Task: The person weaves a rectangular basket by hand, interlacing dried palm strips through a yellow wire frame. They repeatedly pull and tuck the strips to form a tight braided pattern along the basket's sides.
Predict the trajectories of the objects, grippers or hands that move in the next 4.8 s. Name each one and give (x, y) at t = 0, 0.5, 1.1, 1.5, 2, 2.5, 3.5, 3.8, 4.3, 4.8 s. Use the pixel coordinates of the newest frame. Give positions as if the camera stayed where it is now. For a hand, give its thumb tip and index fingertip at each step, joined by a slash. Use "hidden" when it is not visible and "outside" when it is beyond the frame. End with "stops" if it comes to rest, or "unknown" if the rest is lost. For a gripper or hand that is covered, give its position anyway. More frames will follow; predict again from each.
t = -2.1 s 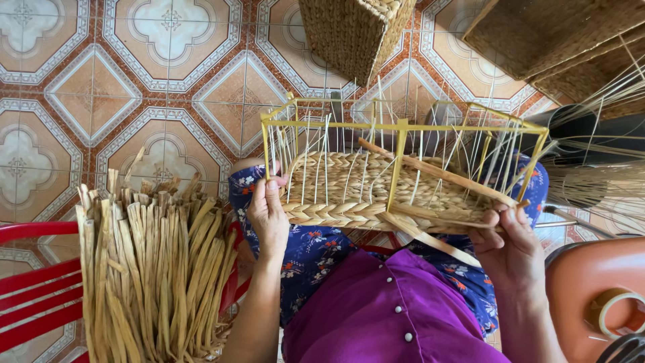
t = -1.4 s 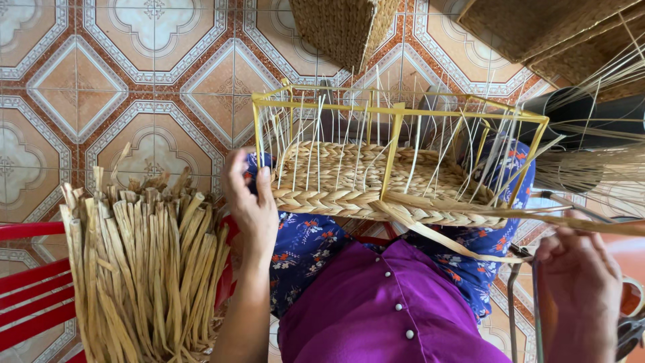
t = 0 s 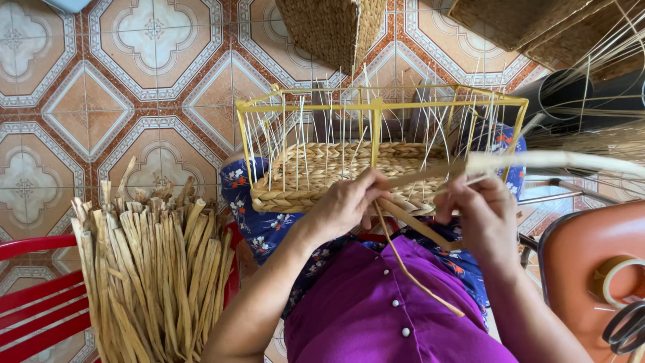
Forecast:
woven basket with yellow wire frame: (377, 159) (375, 158) (375, 158) (376, 158) (373, 155) (372, 154) (369, 157) stops
left hand: (380, 193)/(383, 191) (382, 181)/(386, 183) (407, 202)/(404, 195) (397, 200)/(398, 189) (393, 182)/(408, 177) (389, 179)/(386, 176) (409, 200)/(409, 193) (408, 203)/(409, 194) (422, 194)/(424, 190) (428, 191)/(423, 176)
right hand: (451, 189)/(447, 188) (467, 212)/(476, 202) (451, 209)/(443, 192) (400, 199)/(403, 185) (446, 224)/(443, 208) (456, 210)/(458, 198) (438, 193)/(438, 182) (444, 189)/(442, 185) (471, 218)/(474, 197) (415, 245)/(432, 222)

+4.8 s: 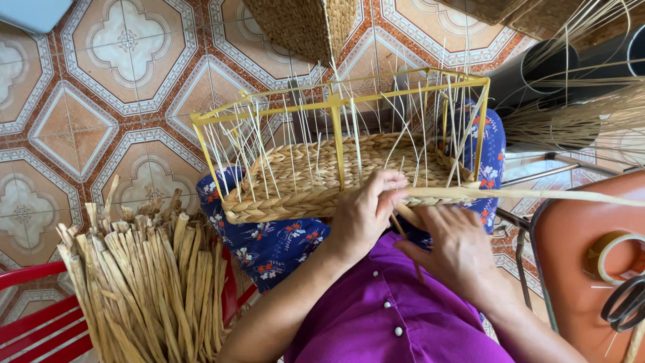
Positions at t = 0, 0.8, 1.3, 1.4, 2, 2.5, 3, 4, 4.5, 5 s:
woven basket with yellow wire frame: (343, 157) (339, 153) (338, 157) (337, 156) (337, 157) (337, 158) (334, 157) (335, 157) (332, 158) (328, 156)
left hand: (408, 188)/(400, 173) (400, 188)/(403, 190) (403, 186)/(411, 180) (410, 198)/(411, 186) (407, 193)/(403, 181) (413, 188)/(412, 184) (426, 187)/(425, 184) (458, 199)/(446, 189) (435, 189)/(434, 181) (439, 192)/(443, 180)
right hand: (404, 242)/(420, 217) (423, 188)/(424, 175) (450, 209)/(466, 188) (451, 214)/(461, 187) (443, 238)/(446, 220) (439, 202)/(437, 191) (473, 205)/(478, 182) (463, 200)/(458, 189) (479, 172)/(468, 174) (456, 204)/(468, 183)

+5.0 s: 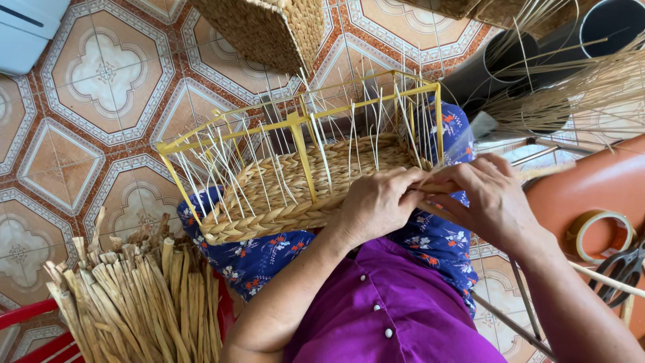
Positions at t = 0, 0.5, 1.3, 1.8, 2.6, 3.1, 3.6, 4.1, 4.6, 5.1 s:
left hand: (417, 194)/(421, 182) (416, 199)/(407, 177) (420, 188)/(427, 184) (421, 188)/(419, 187) (432, 180)/(429, 176) (419, 192)/(418, 161) (441, 198)/(431, 197) (431, 173)/(429, 173) (433, 186)/(435, 174) (435, 176)/(439, 163)
right hand: (433, 206)/(442, 184) (441, 223)/(456, 189) (441, 203)/(443, 190) (437, 200)/(433, 173) (443, 192)/(444, 179) (453, 236)/(456, 224) (435, 182)/(432, 169) (432, 156)/(423, 151) (523, 169)/(511, 154) (528, 201)/(566, 167)

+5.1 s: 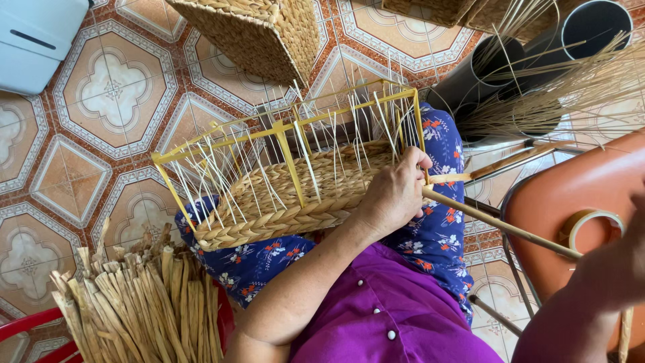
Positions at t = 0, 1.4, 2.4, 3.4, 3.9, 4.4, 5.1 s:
woven basket with yellow wire frame: (294, 174) (338, 176) (328, 243) (324, 267) (342, 245) (329, 258) (325, 260)
left hand: (423, 177)/(427, 165) (358, 266)/(347, 278) (278, 316)/(267, 313) (259, 308)/(268, 303) (286, 318)/(278, 314) (298, 333)/(293, 328) (273, 334)/(252, 312)
right hand: (513, 198)/(546, 163) (508, 157)/(457, 154) (345, 320)/(325, 302) outside (322, 289)/(314, 267) (372, 301)/(371, 280) (395, 325)/(358, 319)

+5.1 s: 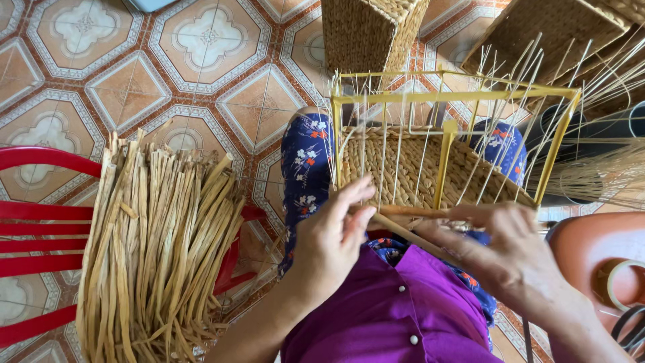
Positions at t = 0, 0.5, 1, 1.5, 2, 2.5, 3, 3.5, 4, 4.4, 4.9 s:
woven basket with yellow wire frame: (438, 161) (434, 165) (433, 164) (430, 160) (430, 162) (432, 159) (428, 156) (429, 159) (428, 159) (428, 161) (420, 162)
left hand: (371, 206)/(365, 179) (386, 218)/(379, 212) (392, 209)/(394, 204) (375, 200)/(375, 181) (398, 214)/(398, 210) (418, 199)/(419, 196) (398, 204)/(398, 178) (425, 228)/(412, 225) (420, 199)/(423, 195) (416, 247)/(420, 200) (411, 232)/(419, 197)
right hand: (456, 250)/(433, 229) (425, 224)/(411, 202) (453, 225)/(460, 191) (457, 275)/(429, 253) (425, 217)/(421, 201) (453, 235)/(461, 211) (469, 249)/(480, 223) (424, 215)/(410, 188) (444, 186)/(435, 164) (493, 194)/(498, 189) (505, 239)/(497, 225)

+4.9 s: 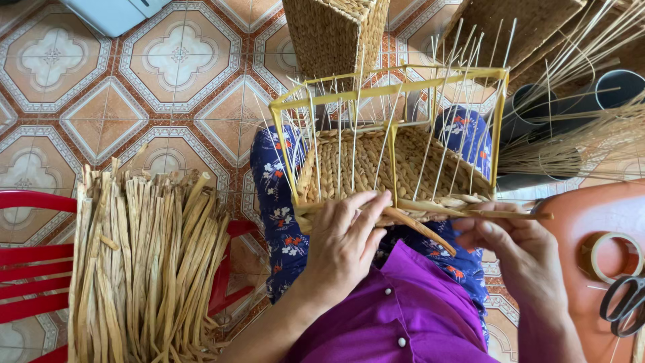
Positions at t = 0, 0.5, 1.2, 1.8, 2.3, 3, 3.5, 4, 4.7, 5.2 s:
woven basket with yellow wire frame: (389, 156) (389, 160) (389, 156) (394, 163) (398, 170) (405, 160) (383, 153) (389, 158) (386, 155) (384, 157)
long dried palm strip: hidden hidden hidden hidden hidden (128, 287) (145, 230) (533, 263) (477, 272) (480, 313)
left hand: (385, 229)/(386, 194) (399, 205)/(407, 200) (418, 192)/(422, 191) (332, 250)/(299, 201) (319, 252)/(288, 207) (139, 245)/(133, 248) (143, 235)/(149, 230) (409, 233)/(406, 208) (399, 219)/(393, 212) (405, 203)/(397, 198)
right hand: (483, 224)/(474, 211) (440, 205)/(434, 171) (446, 209)/(452, 198) (513, 184)/(478, 154) (516, 201)/(486, 172) (495, 196)/(488, 164) (479, 215)/(480, 174) (586, 254)/(582, 231) (431, 210)/(431, 196) (428, 233)/(440, 218)

